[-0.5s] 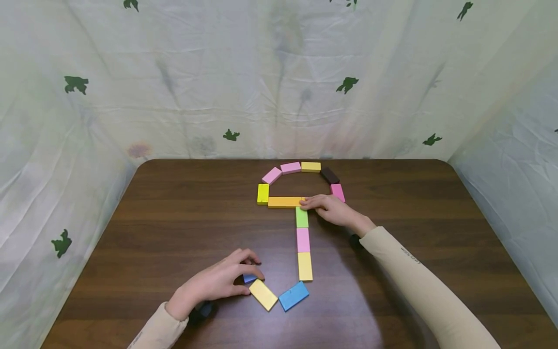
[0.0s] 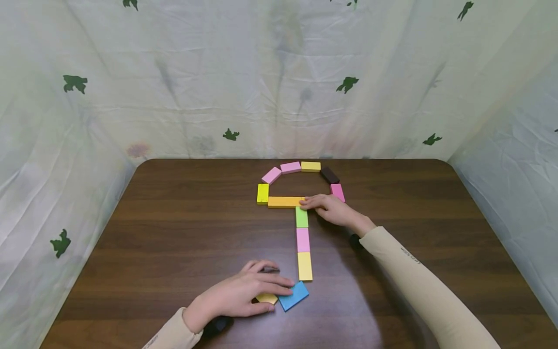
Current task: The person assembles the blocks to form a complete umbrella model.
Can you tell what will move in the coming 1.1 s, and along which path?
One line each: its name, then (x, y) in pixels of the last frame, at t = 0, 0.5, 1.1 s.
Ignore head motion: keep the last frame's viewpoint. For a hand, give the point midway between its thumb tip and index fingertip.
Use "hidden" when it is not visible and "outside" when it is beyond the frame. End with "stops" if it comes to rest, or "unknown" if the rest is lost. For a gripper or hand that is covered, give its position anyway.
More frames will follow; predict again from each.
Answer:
left hand: (276, 300) (277, 302) (270, 263)

